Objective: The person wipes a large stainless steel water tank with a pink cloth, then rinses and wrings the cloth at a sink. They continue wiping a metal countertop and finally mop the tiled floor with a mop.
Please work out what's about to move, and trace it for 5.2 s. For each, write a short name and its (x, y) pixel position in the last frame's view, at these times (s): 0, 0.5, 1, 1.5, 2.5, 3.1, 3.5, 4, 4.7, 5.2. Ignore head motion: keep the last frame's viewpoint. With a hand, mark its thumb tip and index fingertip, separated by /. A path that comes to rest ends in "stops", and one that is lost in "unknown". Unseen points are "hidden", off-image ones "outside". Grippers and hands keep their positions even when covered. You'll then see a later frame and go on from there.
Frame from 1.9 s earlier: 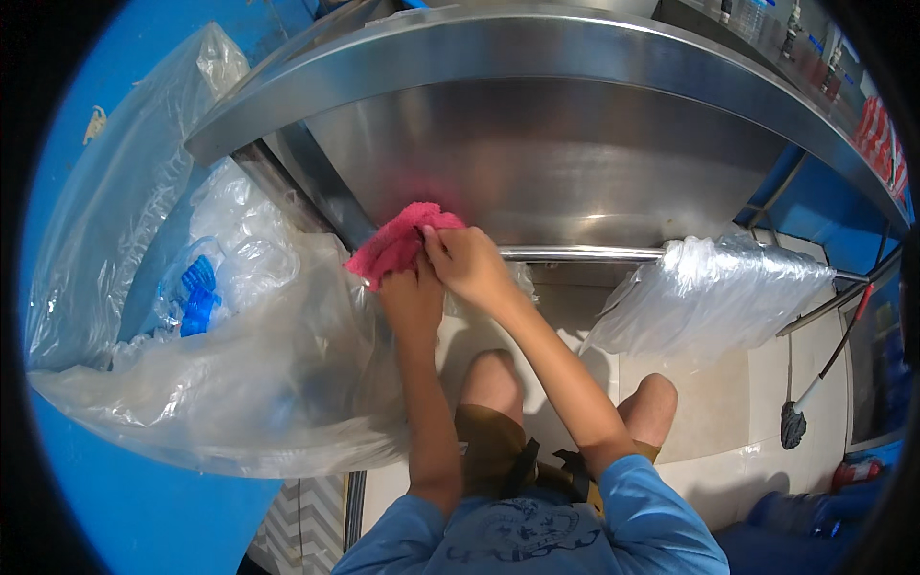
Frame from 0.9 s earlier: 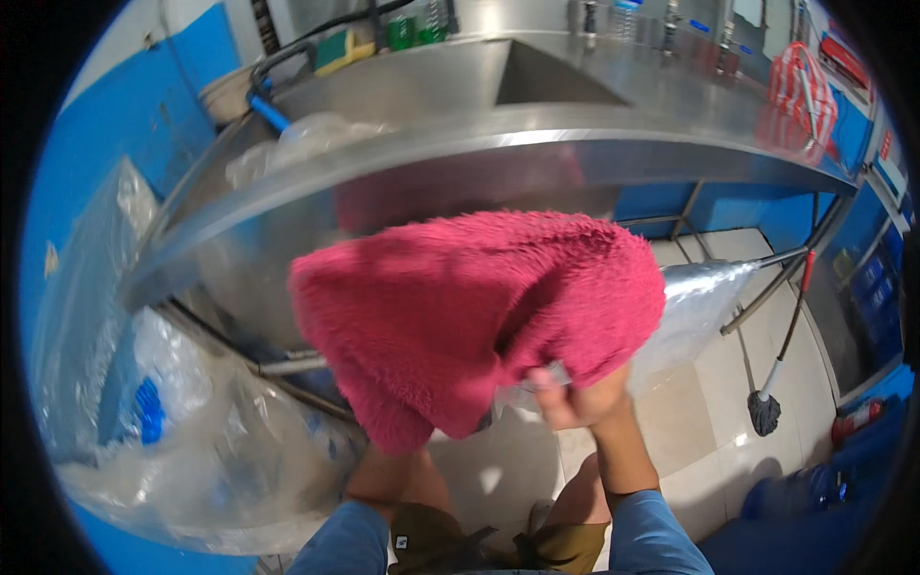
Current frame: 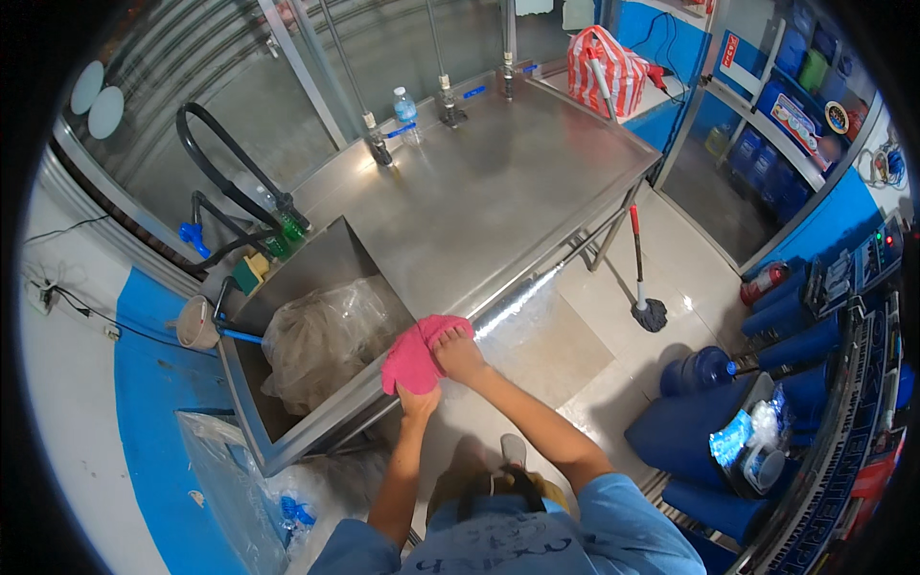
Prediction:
pink cloth: (420, 354) (504, 282) (586, 204) (471, 207) (566, 171) (563, 160) stops
mop with gray and red handle: (634, 218) (634, 218) (634, 218) (634, 218) (662, 192) (707, 204) (715, 221) (701, 290) (756, 339) (726, 370)
left hand: (434, 375)/(423, 357) (503, 311)/(495, 288) (580, 203)/(577, 207) (457, 234)/(446, 229) (561, 182)/(550, 178) (662, 210)/(658, 210) (656, 262)/(650, 252) (707, 286)/(701, 274) (770, 309)/(774, 309) (739, 335)/(744, 340)
right hand: (443, 356)/(441, 345) (526, 289)/(537, 285) (600, 200)/(608, 202) (478, 200)/(480, 196) (656, 118)/(659, 125) (732, 98)/(733, 107) (768, 109)/(764, 119) (877, 187)/(867, 193) (902, 281)/(891, 265) (868, 318)/(853, 318)

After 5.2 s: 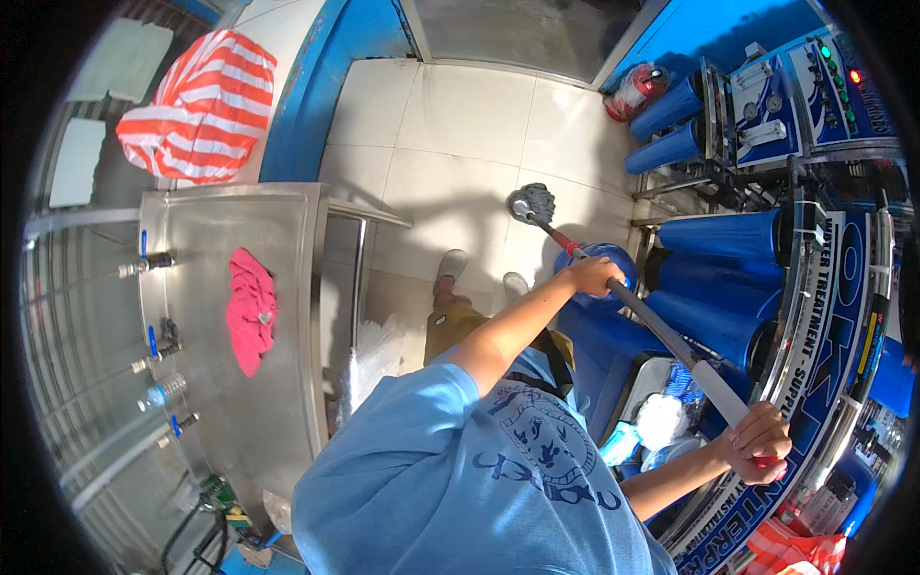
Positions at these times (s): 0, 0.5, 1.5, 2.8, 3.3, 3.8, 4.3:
mop with gray and red handle: (618, 289) (457, 199) (632, 317) (432, 142) (493, 190) (603, 339) (555, 438)
left hand: (607, 288)/(616, 289) (447, 203)/(454, 188) (635, 324)/(621, 318) (429, 159)/(430, 149) (492, 209)/(491, 208) (603, 330)/(597, 328) (552, 402)/(544, 400)
right hand: (782, 470)/(756, 453) (619, 275)/(584, 273) outside (562, 156)/(541, 150) (682, 284)/(658, 262) (708, 536)/(709, 509) outside

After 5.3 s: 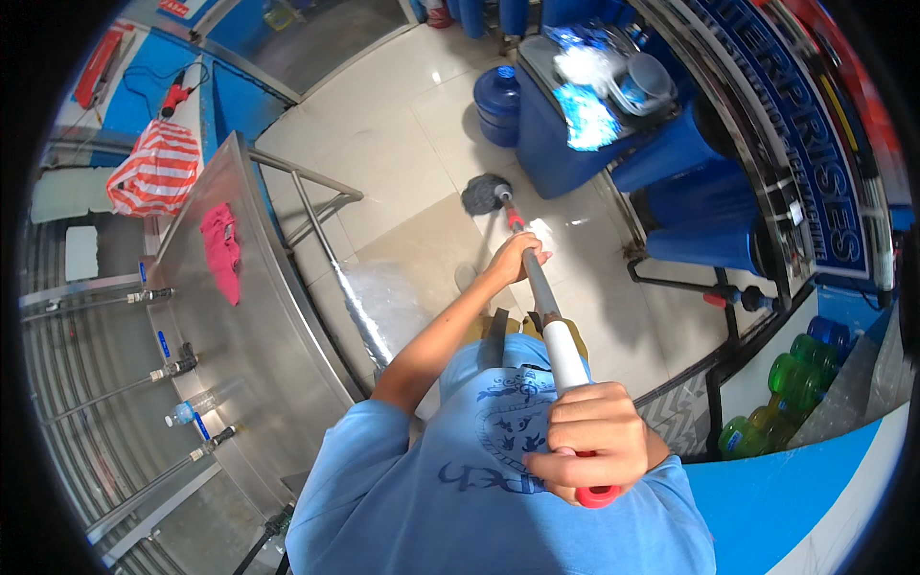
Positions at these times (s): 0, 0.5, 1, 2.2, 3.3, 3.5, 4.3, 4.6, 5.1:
mop with gray and red handle: (532, 269) (637, 340) (645, 325) (519, 370) (623, 426) (625, 446) (669, 488) (694, 482) (753, 459)
left hand: (548, 255)/(529, 258) (622, 326)/(606, 325) (634, 305)/(625, 303) (512, 336)/(499, 332) (602, 396)/(591, 391) (604, 419)/(597, 411) (637, 465)/(638, 457) (661, 455)/(661, 448) (714, 430)/(717, 424)
right hand: (547, 456)/(544, 455) (671, 515)/(670, 515) (664, 484)/(661, 478) (620, 508)/(609, 510) outside outside outside outside (738, 565)/(742, 564)

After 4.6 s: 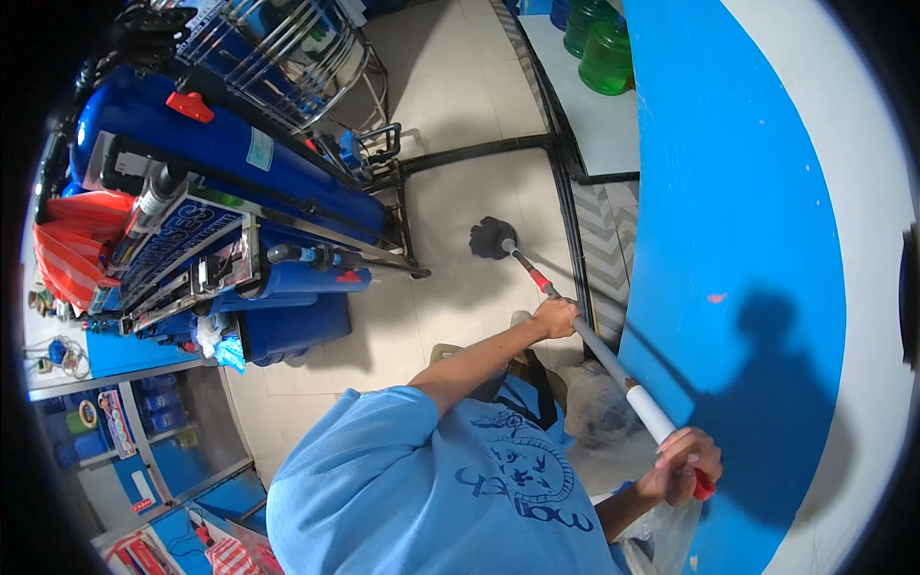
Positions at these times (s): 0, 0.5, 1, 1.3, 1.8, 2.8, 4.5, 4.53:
mop with gray and red handle: (582, 329) (568, 226) (523, 98) (516, 74) outside outside outside outside
left hand: (578, 327)/(571, 324) (557, 253)/(555, 243) (534, 133)/(527, 136) (525, 102)/(520, 101) (493, 114)/(484, 121) (539, 32)/(528, 33) (501, 23)/(505, 24) (499, 20)/(503, 21)
right hand: (692, 466)/(688, 457) (705, 380)/(704, 373) (562, 114)/(555, 100) (532, 87)/(537, 80) outside outside outside outside

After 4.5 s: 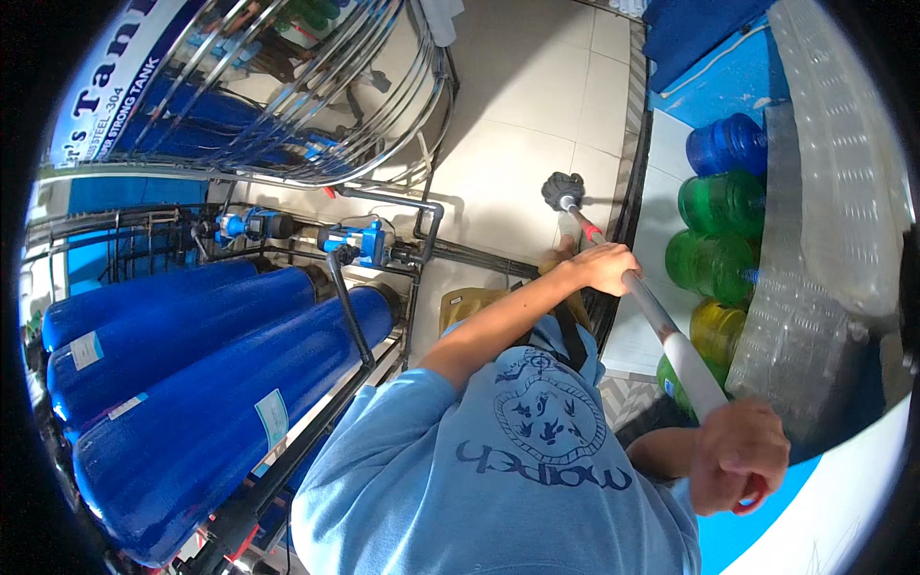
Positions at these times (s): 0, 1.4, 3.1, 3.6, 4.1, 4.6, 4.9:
mop with gray and red handle: (632, 282) (728, 130) (633, 96) (658, 57) (693, 39) (694, 17) (684, 8)
left hand: (625, 282)/(630, 277) (706, 169)/(706, 163) (620, 131)/(622, 128) (657, 116)/(657, 109) (695, 98)/(694, 93) (680, 68)/(679, 63) (673, 55)/(671, 49)
right hand: (691, 462)/(718, 455) (857, 184)/(854, 174) (827, 172)/(826, 166) (817, 50)/(820, 47) (790, 15)/(787, 3) (774, 7)/(775, 7) (755, 1)/(754, 7)

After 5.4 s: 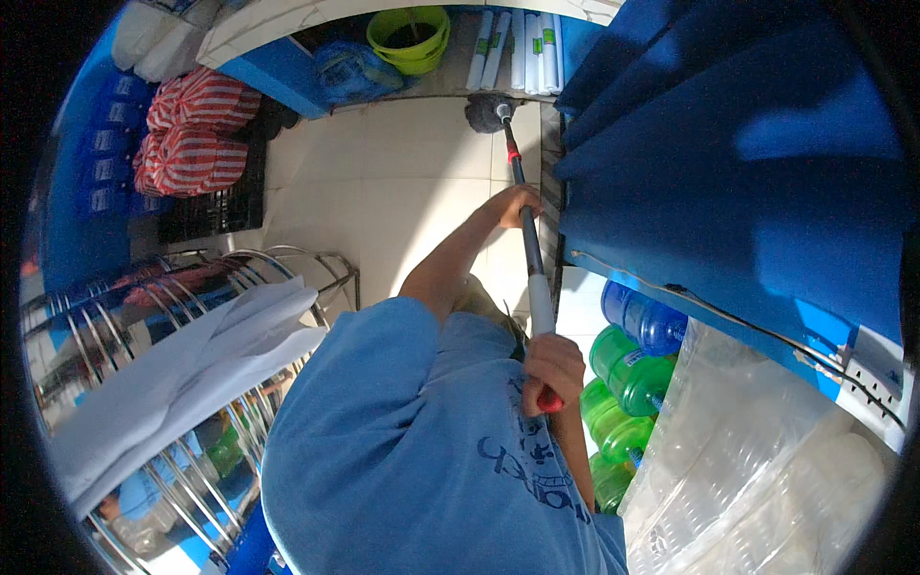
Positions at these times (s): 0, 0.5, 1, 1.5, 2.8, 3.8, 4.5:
mop with gray and red handle: (528, 224) (529, 262) (550, 241) (549, 216) (422, 176) (466, 124) (535, 119)
left hand: (532, 222)/(531, 216) (540, 286)/(542, 274) (541, 266)/(554, 261) (558, 232)/(551, 226) (431, 191)/(432, 185) (491, 153)/(484, 151) (543, 151)/(537, 149)
right hand: (529, 377)/(527, 370) (526, 480)/(537, 473) (519, 428)/(537, 423) (491, 391)/(505, 359) (552, 161)/(539, 153) (682, 74)/(661, 54) (766, 76)/(748, 53)

